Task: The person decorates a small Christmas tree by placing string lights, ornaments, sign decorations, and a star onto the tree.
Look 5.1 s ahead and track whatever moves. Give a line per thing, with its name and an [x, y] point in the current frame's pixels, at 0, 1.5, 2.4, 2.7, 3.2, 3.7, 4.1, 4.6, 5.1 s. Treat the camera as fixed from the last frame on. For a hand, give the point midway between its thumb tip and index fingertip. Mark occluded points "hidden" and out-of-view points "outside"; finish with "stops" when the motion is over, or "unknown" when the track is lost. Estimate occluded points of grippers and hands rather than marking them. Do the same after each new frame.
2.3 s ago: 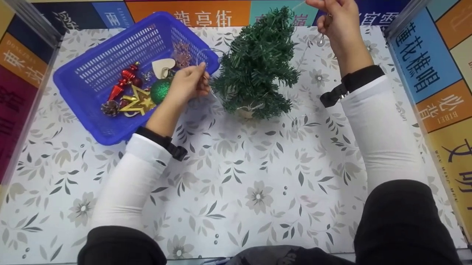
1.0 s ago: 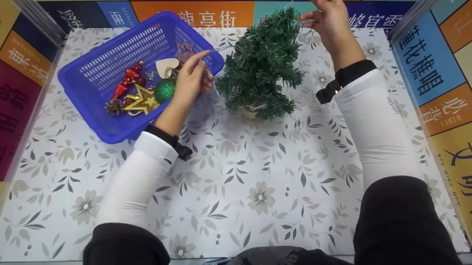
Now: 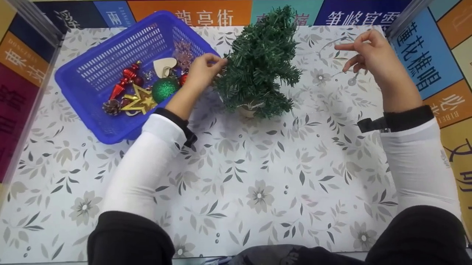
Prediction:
clear string lights: [323, 53] [310, 124] [303, 111] [278, 112] [262, 102] [265, 104] [256, 113] [263, 100] [261, 86]
left hand: [229, 59] [311, 130] [293, 144] [270, 124] [253, 109] [254, 110] [258, 115] [251, 119] [233, 108]
right hand: [359, 40] [317, 87] [317, 70] [306, 77] [303, 83] [290, 90] [265, 111] [296, 82] [322, 59]

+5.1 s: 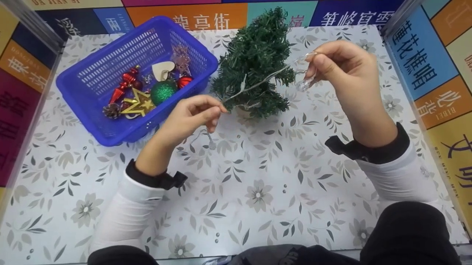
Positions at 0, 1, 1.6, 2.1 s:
clear string lights: [254, 85] [226, 79] [223, 77] [202, 60]
left hand: [228, 108] [189, 40] [191, 37] [177, 29]
right hand: [313, 57] [266, 93] [262, 96] [279, 46]

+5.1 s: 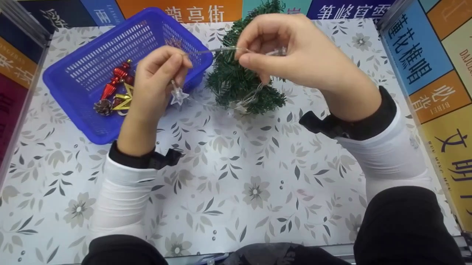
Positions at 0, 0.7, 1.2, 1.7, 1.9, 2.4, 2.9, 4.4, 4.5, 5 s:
clear string lights: [225, 52] [224, 74] [222, 78] [224, 84] [224, 77] [225, 71] [227, 83] [228, 71] [227, 72] [221, 75]
left hand: [194, 59] [215, 85] [215, 91] [217, 97] [212, 95] [219, 77] [225, 57] [214, 54] stops
right hand: [245, 53] [216, 33] [215, 37] [212, 40] [216, 30] [219, 27] [218, 31] [246, 49] [251, 66] [234, 74]

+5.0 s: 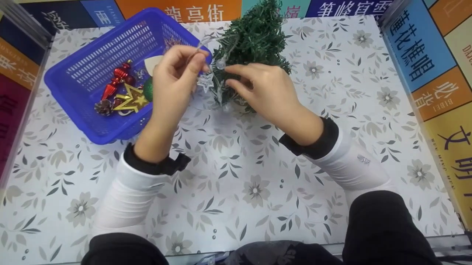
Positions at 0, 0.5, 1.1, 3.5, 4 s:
clear string lights: [218, 74] [214, 85] [215, 82] hidden [244, 90]
left hand: [210, 53] [212, 54] [219, 59] unknown
right hand: [231, 73] [217, 66] [220, 67] unknown

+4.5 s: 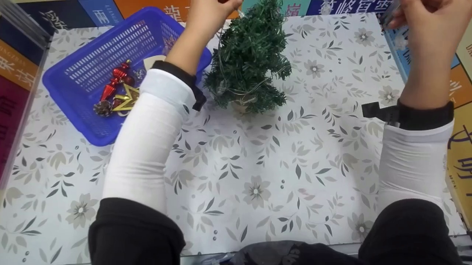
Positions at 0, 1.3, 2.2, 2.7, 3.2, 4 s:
clear string lights: [245, 88] [278, 69] [262, 72] [254, 74] [247, 66] [250, 66]
left hand: outside [249, 48] [259, 76] [238, 58] [233, 35] [249, 33]
right hand: outside [327, 54] [255, 92] [272, 58] [261, 13] [239, 16]

